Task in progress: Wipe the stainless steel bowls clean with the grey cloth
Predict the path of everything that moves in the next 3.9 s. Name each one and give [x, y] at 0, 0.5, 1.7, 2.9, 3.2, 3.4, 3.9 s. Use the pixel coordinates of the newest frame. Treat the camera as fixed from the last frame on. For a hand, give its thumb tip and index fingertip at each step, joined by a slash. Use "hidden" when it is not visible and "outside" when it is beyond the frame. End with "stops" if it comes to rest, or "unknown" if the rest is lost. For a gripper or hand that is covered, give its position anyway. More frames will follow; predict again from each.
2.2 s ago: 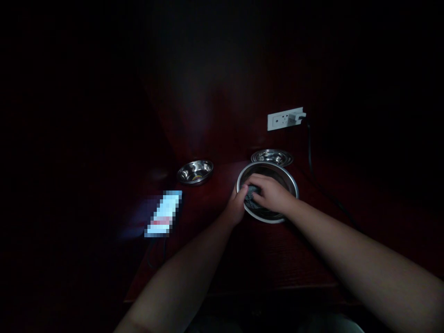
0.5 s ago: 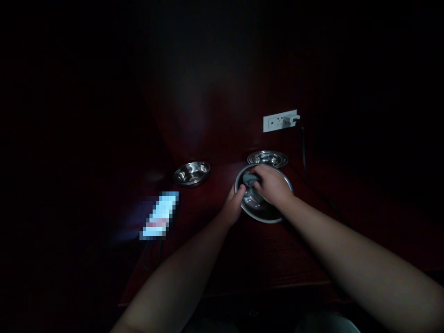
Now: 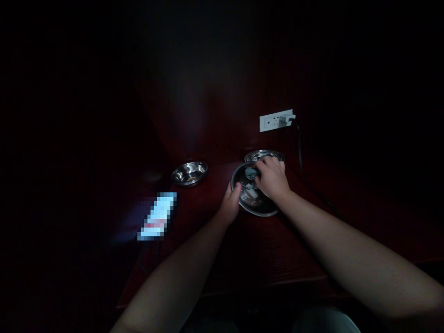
large stainless steel bowl: [258, 189] [257, 186] [248, 181] [250, 183] [247, 181] stops
grey cloth: [251, 174] [259, 171] [258, 173] [251, 172] [250, 177] [248, 187] [245, 195]
left hand: [239, 182]/[241, 177] [243, 183]/[241, 173] [235, 184]/[230, 172] [236, 184]/[233, 174] [237, 185]/[229, 170] stops
right hand: [258, 175]/[253, 170] [264, 175]/[263, 155] [259, 175]/[256, 163] [260, 173]/[250, 169] [256, 176]/[250, 177] [256, 184]/[248, 184] [247, 198]/[241, 198]

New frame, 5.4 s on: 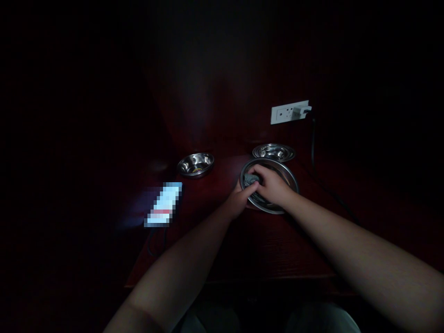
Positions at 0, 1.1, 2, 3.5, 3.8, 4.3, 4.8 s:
large stainless steel bowl: [269, 186] [262, 180] [259, 180] [260, 181] [258, 180] [259, 181] [264, 183]
grey cloth: [251, 179] [261, 176] [252, 191] [260, 182] [257, 191] [254, 190] [255, 186]
left hand: [258, 183]/[253, 174] [257, 187]/[247, 170] [248, 181]/[243, 171] [251, 184]/[248, 170] [250, 183]/[247, 170] [250, 183]/[245, 170] [253, 183]/[251, 171]
right hand: [254, 183]/[248, 179] [268, 174]/[261, 171] [255, 195]/[247, 194] [267, 181]/[261, 179] [265, 192]/[258, 194] [252, 192]/[248, 192] [252, 189]/[248, 190]

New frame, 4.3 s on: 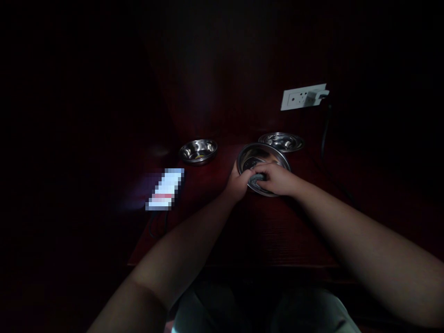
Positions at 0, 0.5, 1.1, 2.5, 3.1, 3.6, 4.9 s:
large stainless steel bowl: [264, 170] [268, 172] [272, 176] [271, 175] [271, 175] [271, 174] [265, 168]
grey cloth: [257, 179] [258, 175] [255, 168] [261, 161] [261, 164] [262, 167] [264, 170]
left hand: [254, 171]/[249, 158] [257, 172]/[255, 160] [257, 175]/[257, 164] [258, 177]/[257, 161] [259, 176]/[258, 160] [259, 176]/[257, 160] [255, 172]/[252, 157]
right hand: [255, 181]/[251, 181] [255, 178]/[251, 179] [257, 171]/[250, 167] [271, 163]/[260, 159] [270, 163]/[258, 162] [269, 164]/[260, 164] [269, 166]/[262, 167]

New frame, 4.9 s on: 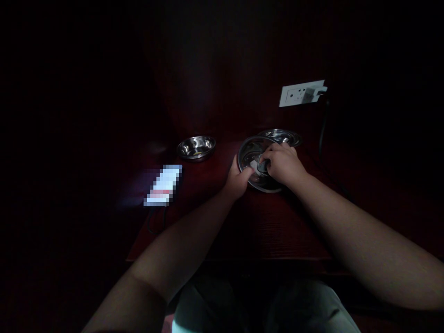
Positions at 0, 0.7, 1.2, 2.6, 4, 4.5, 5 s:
large stainless steel bowl: [263, 165] [259, 162] [263, 163] [267, 168] [266, 169] [269, 171] hidden
grey cloth: [262, 166] [255, 177] [254, 177] [256, 170] [254, 170] [254, 174] [257, 161]
right hand: [267, 163]/[260, 163] [261, 176]/[248, 177] [259, 176]/[245, 178] [255, 169]/[252, 168] [254, 176]/[244, 168] [255, 172]/[246, 169] [265, 161]/[256, 154]

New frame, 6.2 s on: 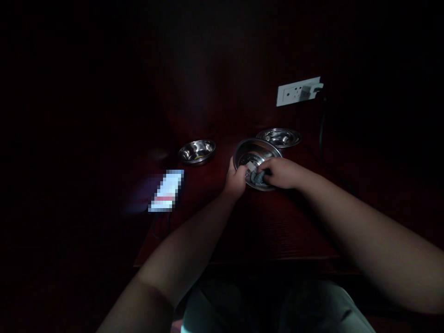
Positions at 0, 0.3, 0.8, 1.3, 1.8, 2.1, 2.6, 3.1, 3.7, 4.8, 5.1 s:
large stainless steel bowl: [259, 165] [259, 165] [261, 166] [261, 166] [262, 166] [262, 166] [272, 173] [266, 168] [258, 161] [262, 164] [264, 165]
grey cloth: [257, 176] [253, 176] [252, 175] [252, 175] [252, 176] [252, 176] [254, 172] [260, 160] [261, 163] [252, 176] [251, 173]
left hand: [246, 166]/[242, 155] [245, 165]/[243, 157] [247, 164]/[245, 157] [248, 165]/[245, 157] [249, 165]/[246, 157] [250, 165]/[245, 157] [257, 168]/[256, 158] [252, 167]/[248, 155] [248, 166]/[244, 151] [245, 163]/[244, 154] [247, 162]/[247, 155]
right hand: [266, 177]/[258, 178] [258, 178]/[253, 178] [254, 177]/[247, 176] [254, 177]/[248, 176] [254, 176]/[248, 175] [254, 176]/[248, 175] [259, 168]/[249, 166] [268, 157]/[260, 156] [268, 160]/[261, 160] [257, 183]/[245, 177] [255, 176]/[247, 168]

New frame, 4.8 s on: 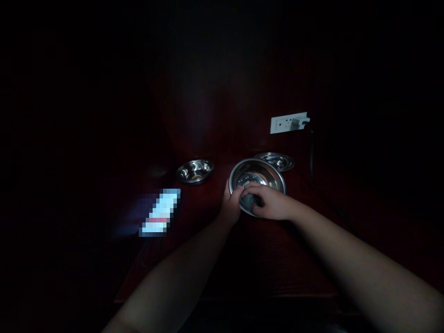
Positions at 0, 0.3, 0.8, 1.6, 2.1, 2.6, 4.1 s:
large stainless steel bowl: [257, 188] [260, 189] [270, 196] [257, 187] [253, 183] [255, 185] [257, 187]
grey cloth: [248, 200] [247, 196] [251, 190] [257, 185] [253, 192] [248, 199] [247, 199]
left hand: [241, 186]/[240, 177] [243, 185]/[244, 179] [252, 189]/[251, 177] [245, 188]/[241, 174] [242, 186]/[236, 172] [241, 186]/[238, 175] [241, 186]/[239, 176]
right hand: [253, 207]/[241, 200] [251, 199]/[244, 192] [256, 187]/[249, 185] [264, 183]/[258, 180] [258, 193]/[258, 191] [249, 200]/[246, 199] [250, 200]/[251, 198]

